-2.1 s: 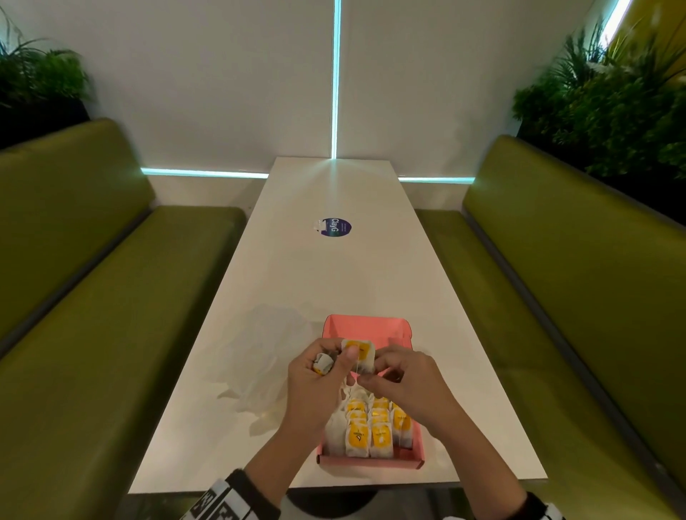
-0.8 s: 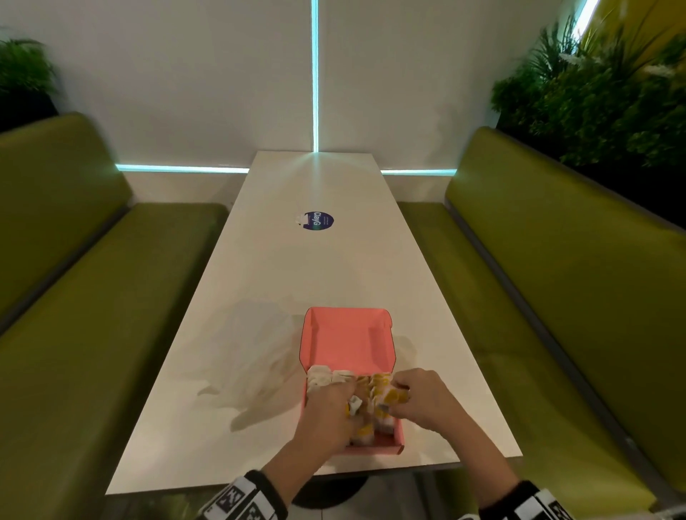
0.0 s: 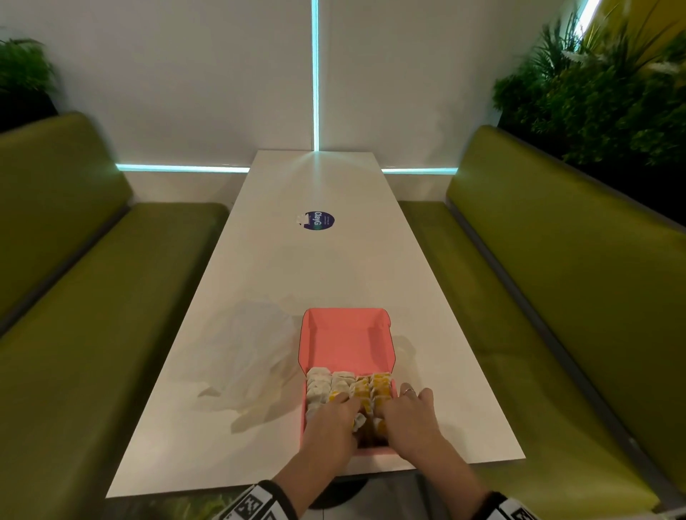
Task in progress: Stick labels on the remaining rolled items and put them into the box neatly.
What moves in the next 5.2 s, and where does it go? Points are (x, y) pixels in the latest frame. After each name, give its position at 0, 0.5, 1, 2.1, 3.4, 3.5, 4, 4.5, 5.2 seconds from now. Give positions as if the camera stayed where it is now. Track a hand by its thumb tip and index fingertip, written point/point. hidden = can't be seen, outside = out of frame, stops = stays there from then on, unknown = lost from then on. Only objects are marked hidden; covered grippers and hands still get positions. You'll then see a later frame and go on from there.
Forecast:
rolled tea bag with yellow label: (358, 421) (356, 420) (353, 423) (349, 400) (354, 390) (355, 393) (378, 338) (361, 351) (365, 349)
rolled tea bag with yellow label: hidden hidden hidden hidden (320, 389) (324, 392) (292, 360) (308, 363) (317, 362)
left hand: (356, 420)/(363, 397) (356, 419)/(365, 400) (351, 423)/(365, 413) (356, 422)/(356, 382) (348, 390)/(345, 389) (351, 395)/(350, 392) (313, 353)/(318, 339) (337, 357)/(339, 331) (341, 353)/(346, 349)
right hand: (392, 416)/(382, 412) (388, 401)/(381, 381) (389, 445)/(388, 440) (360, 403)/(362, 398) (349, 399)/(348, 365) (350, 398)/(354, 388) (380, 337)/(392, 342) (367, 344)/(370, 341) (365, 349)/(366, 353)

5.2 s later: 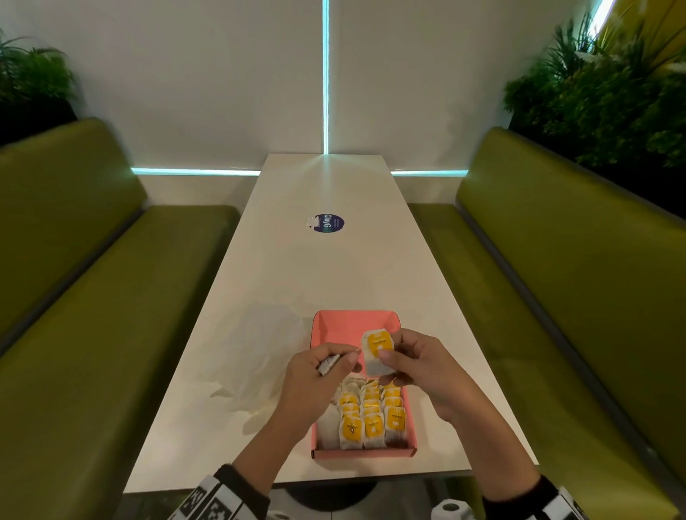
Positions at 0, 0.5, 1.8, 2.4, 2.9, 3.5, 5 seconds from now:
rolled tea bag with yellow label: (377, 352) (381, 344) (373, 349) (392, 363) (405, 399) (397, 429) (389, 427)
rolled tea bag with yellow label: (329, 363) (340, 370) (338, 367) (357, 377) (370, 402) hidden (360, 410)
left hand: (353, 355)/(358, 351) (366, 368)/(365, 368) (368, 359)/(370, 350) (387, 372)/(388, 371) (387, 409)/(385, 398) (387, 419)/(384, 410) (374, 397)/(369, 406)
right hand: (377, 352)/(378, 355) (381, 345)/(382, 344) (376, 349)/(375, 348) (391, 357)/(397, 338) (393, 412)/(405, 399) (404, 423)/(393, 417) (393, 417)/(392, 414)

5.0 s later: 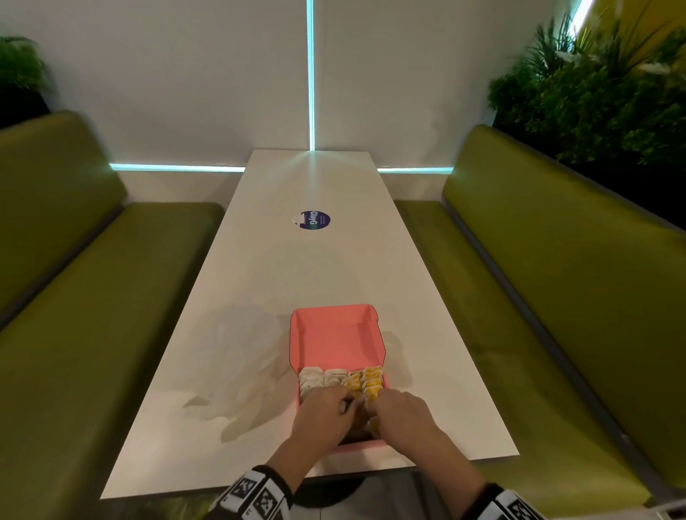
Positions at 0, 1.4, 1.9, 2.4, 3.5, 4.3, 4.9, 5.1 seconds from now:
rolled tea bag with yellow label: (344, 406) (344, 406) (344, 393) (350, 356) (352, 384) (356, 377) (361, 350) (362, 345)
left hand: (359, 394)/(354, 402) (362, 422)/(359, 391) (364, 417)/(349, 346) (326, 376)/(335, 370) (320, 359)/(325, 362) (341, 355)/(348, 343) (339, 349)/(337, 341) (353, 366)/(344, 352)
right hand: (378, 413)/(376, 410) (367, 414)/(372, 419) (346, 390)/(339, 381) (365, 358)/(361, 355) (361, 374)/(372, 369) (359, 362)/(361, 339) (359, 353)/(364, 356) (364, 341)/(364, 345)

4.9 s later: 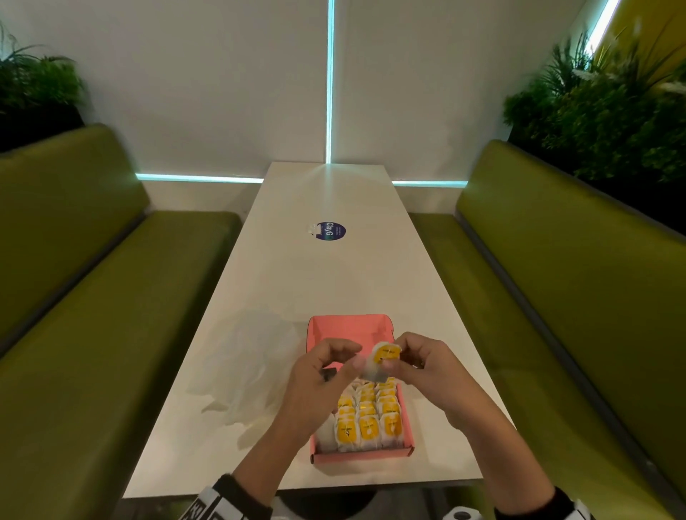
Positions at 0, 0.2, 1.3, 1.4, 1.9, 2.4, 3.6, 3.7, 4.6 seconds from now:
rolled tea bag with yellow label: (382, 360) (384, 355) (389, 360) (388, 361) (392, 353) (393, 357) (404, 434) (401, 433) (399, 440)
rolled tea bag with yellow label: (329, 374) (335, 380) (346, 386) (346, 386) (345, 395) (329, 383) hidden hidden hidden
left hand: (361, 358)/(359, 350) (374, 376)/(366, 362) (377, 366)/(381, 368) (377, 369)/(386, 370) (376, 378)/(379, 371) (360, 370)/(363, 355) (391, 425)/(380, 404) (388, 420)/(378, 400) (382, 417)/(376, 400)
right hand: (380, 363)/(385, 367) (384, 351)/(385, 355) (384, 354)/(379, 358) (383, 354)/(378, 358) (388, 348)/(385, 351) (389, 353)/(393, 351) (401, 431)/(408, 435) (397, 427)/(405, 432) (388, 451)/(393, 435)

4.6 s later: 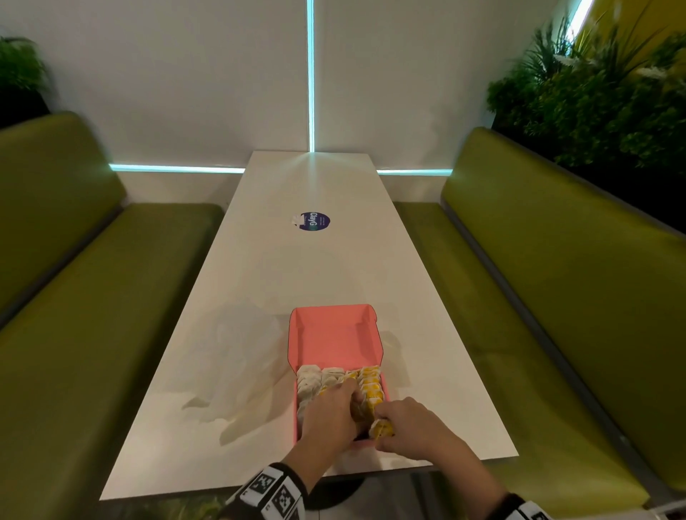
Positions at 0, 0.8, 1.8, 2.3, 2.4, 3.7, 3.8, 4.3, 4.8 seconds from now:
rolled tea bag with yellow label: (382, 429) (372, 418) stops
rolled tea bag with yellow label: hidden hidden (334, 390) (347, 362) (340, 373) (352, 361) (350, 359) (347, 360) (349, 364)
left hand: (365, 407)/(360, 390) (361, 407)/(358, 383) (328, 351)/(345, 334) (335, 363)/(343, 340) (342, 370)/(350, 359) (350, 356)/(353, 361) stops
right hand: (372, 439)/(376, 423) (371, 407)/(362, 392) (340, 379)/(336, 372) (351, 362)/(353, 360) (342, 369)/(344, 367) (366, 344)/(366, 342) (374, 333)/(375, 327) (359, 354)/(354, 345) (368, 360)/(368, 364)

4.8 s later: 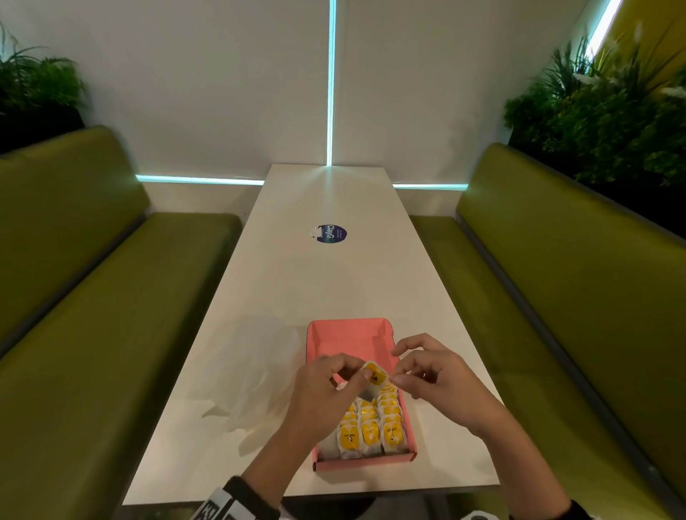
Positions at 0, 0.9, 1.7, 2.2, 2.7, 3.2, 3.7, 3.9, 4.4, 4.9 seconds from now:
rolled tea bag with yellow label: (372, 380) (382, 391) (391, 379) (385, 376) (381, 377) (380, 381) (376, 387) (360, 417) (337, 447) (335, 444)
left hand: (368, 370)/(373, 377) (374, 380)/(382, 370) (381, 374)/(382, 371) (379, 363)/(381, 366) (374, 363)/(376, 367) (392, 387)/(387, 396) (361, 407)/(359, 391) (323, 434)/(324, 418) (314, 436)/(320, 418) (315, 433)/(321, 417)
right hand: (391, 376)/(392, 380) (377, 403)/(371, 390) (378, 400)/(387, 382) (370, 398)/(369, 387) (395, 379)/(390, 364) (386, 375)/(389, 364) (371, 392)/(374, 389) (353, 426)/(358, 424) (339, 444)/(336, 443) (337, 439)/(329, 436)

